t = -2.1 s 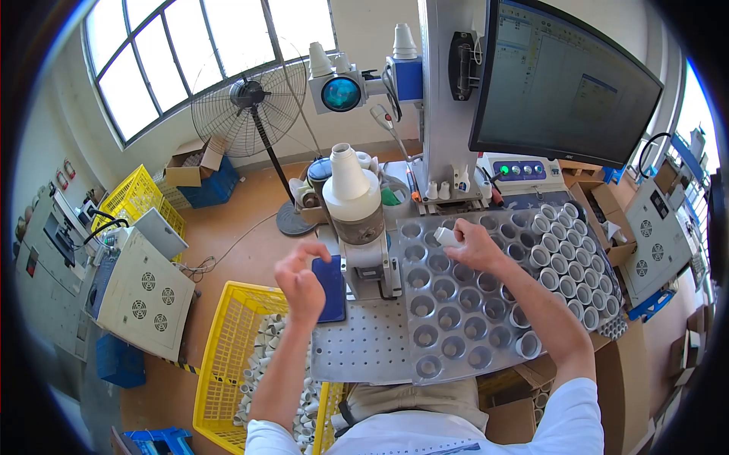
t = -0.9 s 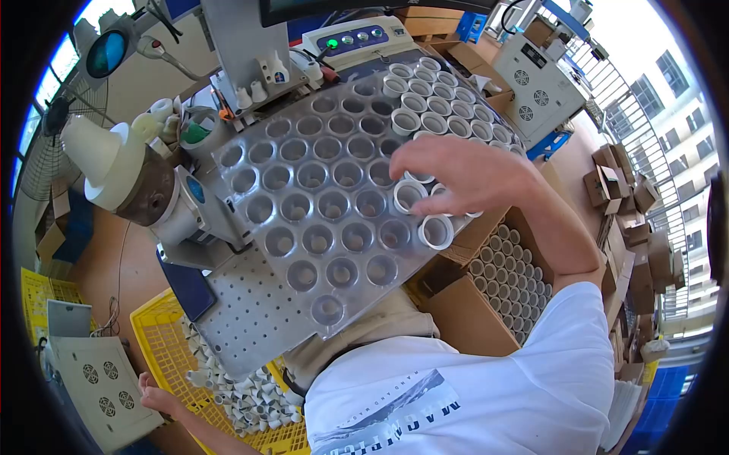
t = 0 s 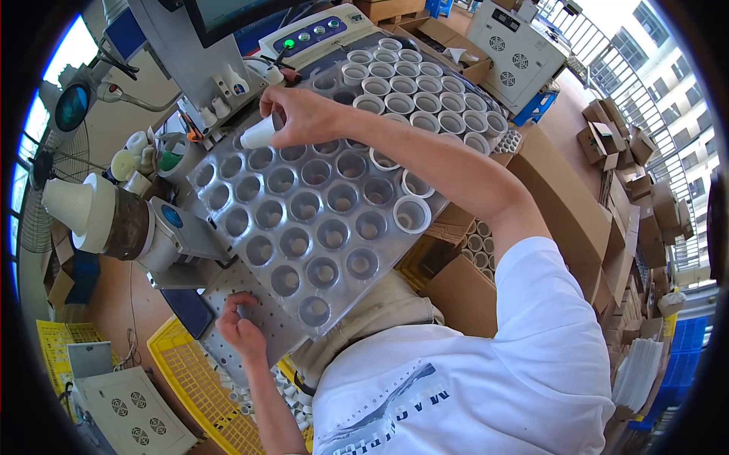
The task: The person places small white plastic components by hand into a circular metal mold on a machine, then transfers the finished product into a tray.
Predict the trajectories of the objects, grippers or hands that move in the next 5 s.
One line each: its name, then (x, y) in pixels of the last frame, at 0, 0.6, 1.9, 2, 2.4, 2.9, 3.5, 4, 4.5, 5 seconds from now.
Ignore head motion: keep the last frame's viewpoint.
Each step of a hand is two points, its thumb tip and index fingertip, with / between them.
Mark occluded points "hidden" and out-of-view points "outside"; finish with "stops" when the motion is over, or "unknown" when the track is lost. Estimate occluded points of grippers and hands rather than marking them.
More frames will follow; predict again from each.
white plastic cone: (68, 202) (68, 202) (49, 252) (56, 312) (168, 394) hidden hidden hidden hidden hidden
white plastic cone: (261, 133) (267, 148) (52, 167) (58, 201) (66, 203) stops
white plastic cone: hidden hidden hidden hidden hidden hidden (237, 146) (239, 155) (239, 155) (59, 125)
left hand: (248, 319)/(250, 311) (240, 319)/(245, 313) (28, 259)/(46, 252) (40, 320)/(52, 312) (146, 394)/(147, 385) (198, 346)/(193, 330) (237, 334)/(236, 318) (236, 332)/(236, 317) (213, 340)/(212, 322) (42, 219)/(54, 197)
right hand: (276, 142)/(272, 115) (284, 161)/(283, 142) (44, 195)/(68, 173) (53, 223)/(71, 200) (273, 92)/(276, 77) (349, 82)/(345, 77) (249, 156)/(246, 131) (249, 165)/(255, 145) (247, 167)/(253, 145) (48, 161)/(69, 140)

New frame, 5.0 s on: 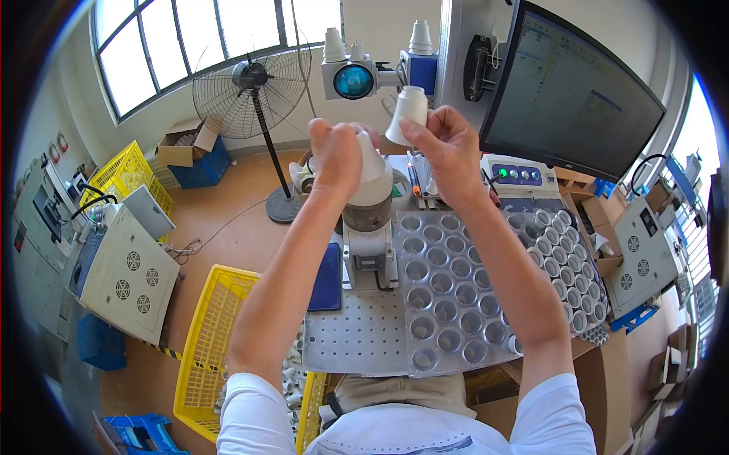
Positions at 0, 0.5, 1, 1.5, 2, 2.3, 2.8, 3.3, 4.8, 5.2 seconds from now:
white plastic cone: (367, 159) (214, 304) hidden hidden hidden hidden hidden hidden hidden hidden
white plastic cone: (408, 115) (362, 157) (362, 157) (362, 157) (362, 157) (362, 157) (362, 157) (350, 160) hidden hidden
white plastic cone: (516, 344) (516, 344) (522, 336) (433, 241) (442, 238) (439, 239) (439, 240) (433, 145) (365, 156) (365, 156)
white plastic cone: hidden hidden hidden hidden hidden hidden hidden hidden (467, 261) (430, 240)
left hand: (336, 137)/(352, 138) (204, 295)/(211, 291) (282, 287)/(289, 272) (390, 340)/(393, 334) (394, 339)/(395, 335) (371, 331)/(377, 325) (296, 220)/(312, 206) (322, 143)/(348, 157) (369, 312)/(377, 306) (367, 312)/(374, 308)
right hand: (400, 130)/(422, 141) (472, 261)/(475, 240) (525, 344)/(517, 322) (427, 250)/(439, 243) (434, 247)/(447, 244) (433, 247)/(447, 246) (435, 249)/(452, 248) (430, 159)/(444, 164) (471, 274)/(484, 251) (432, 253)/(444, 235)

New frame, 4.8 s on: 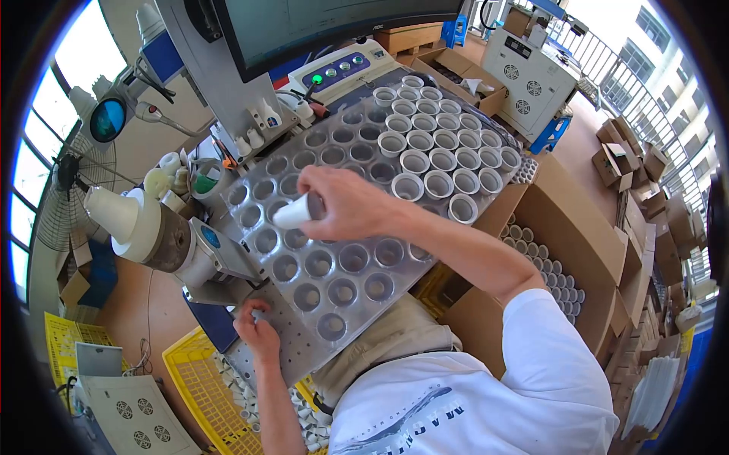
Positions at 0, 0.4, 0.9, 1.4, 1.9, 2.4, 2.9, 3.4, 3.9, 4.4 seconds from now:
white plastic cone: (111, 210) (111, 210) (111, 210) (111, 210) (101, 241) (185, 403) hidden hidden hidden hidden
white plastic cone: (297, 212) (257, 211) (264, 204) (269, 198) (119, 159) (113, 211) stops
white plastic cone: (408, 188) (408, 188) (408, 188) (408, 188) (402, 186) (396, 185) (390, 183) (255, 190) (261, 187) (264, 179)
left hand: (261, 321)/(264, 309) (261, 321)/(263, 312) (257, 324)/(260, 312) (136, 330)/(140, 308) (77, 250)/(96, 240) (157, 400)/(158, 393) (248, 319)/(247, 301) (269, 315)/(268, 301) (237, 325)/(238, 309) (94, 288)/(95, 259)
right hand: (310, 224)/(309, 187) (267, 224)/(267, 196) (269, 217)/(268, 192) (274, 213)/(275, 190) (111, 189)/(127, 153) (305, 186)/(299, 153) (399, 192)/(372, 170) (258, 205)/(266, 185) (261, 202)/(273, 184) (265, 191)/(280, 178)

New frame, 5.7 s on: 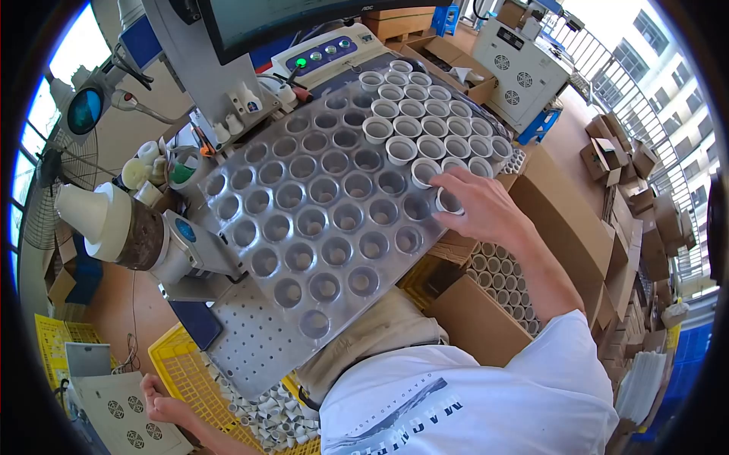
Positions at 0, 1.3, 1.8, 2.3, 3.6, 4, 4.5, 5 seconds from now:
white plastic cone: (450, 201) (246, 184) (246, 186) (248, 181) (83, 209) stops
white plastic cone: (426, 173) (426, 173) (426, 173) (426, 173) (423, 173) (405, 167) (238, 196) (244, 193)
left hand: (160, 393)/(157, 380) (246, 326)/(244, 315) (241, 327)/(244, 316) (153, 335)/(156, 315) (185, 344)/(184, 326) (283, 325)/(278, 302) stops
right hand: (438, 216)/(434, 183) (244, 201)/(255, 183) (246, 201)/(256, 187) (247, 194)/(262, 184) (433, 191)/(420, 163) (406, 176)/(389, 140) (247, 208)/(252, 184) (253, 207)/(261, 187)

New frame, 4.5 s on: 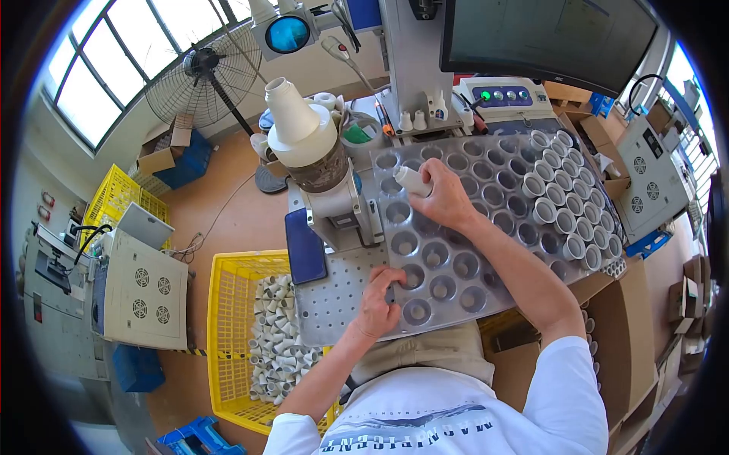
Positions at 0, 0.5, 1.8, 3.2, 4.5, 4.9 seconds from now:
white plastic cone: (289, 110) (289, 110) (213, 302) hidden hidden hidden
white plastic cone: (412, 181) (419, 181) (289, 109) (289, 109) (291, 109) (211, 266)
white plastic cone: (544, 210) (544, 210) hidden (421, 171) (412, 124) (289, 108)
left hand: (390, 304)/(403, 281) (390, 304)/(402, 280) (203, 293)/(210, 292) (388, 281)/(406, 262) (251, 107)/(266, 98) (201, 264)/(210, 259)
right hand: (415, 194)/(429, 178) (421, 196)/(435, 184) (390, 160)/(403, 146) (421, 185)/(436, 168) (402, 133)/(424, 128) (304, 138)/(327, 118)

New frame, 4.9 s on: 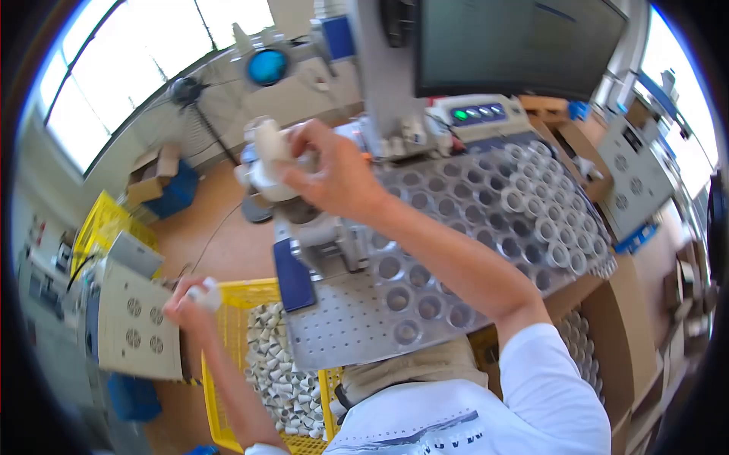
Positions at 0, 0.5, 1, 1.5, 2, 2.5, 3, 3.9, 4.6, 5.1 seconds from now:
white plastic cone: (271, 146) (271, 147) (271, 147) (271, 147) (271, 147) (271, 147) (232, 186) hidden hidden hidden
white plastic cone: (514, 200) (510, 202) (402, 194) (397, 196) (398, 196) (399, 196) (308, 111) (265, 148) stops
left hand: (195, 294)/(203, 289) (231, 310)/(234, 295) (377, 303)/(389, 275) (377, 304)/(389, 274) (376, 305)/(390, 274) (295, 284)/(298, 274) (208, 179)/(232, 176) (320, 306)/(322, 293) (379, 301)/(389, 283) (379, 300)/(389, 283)
right hand: (287, 175)/(306, 154) (522, 211)/(504, 192) (413, 206)/(418, 183) (397, 211)/(411, 198) (396, 211)/(411, 199) (398, 210)/(413, 199) (305, 134)/(329, 127) (526, 194)/(518, 179) (400, 199)/(412, 185) (404, 199)/(413, 187)

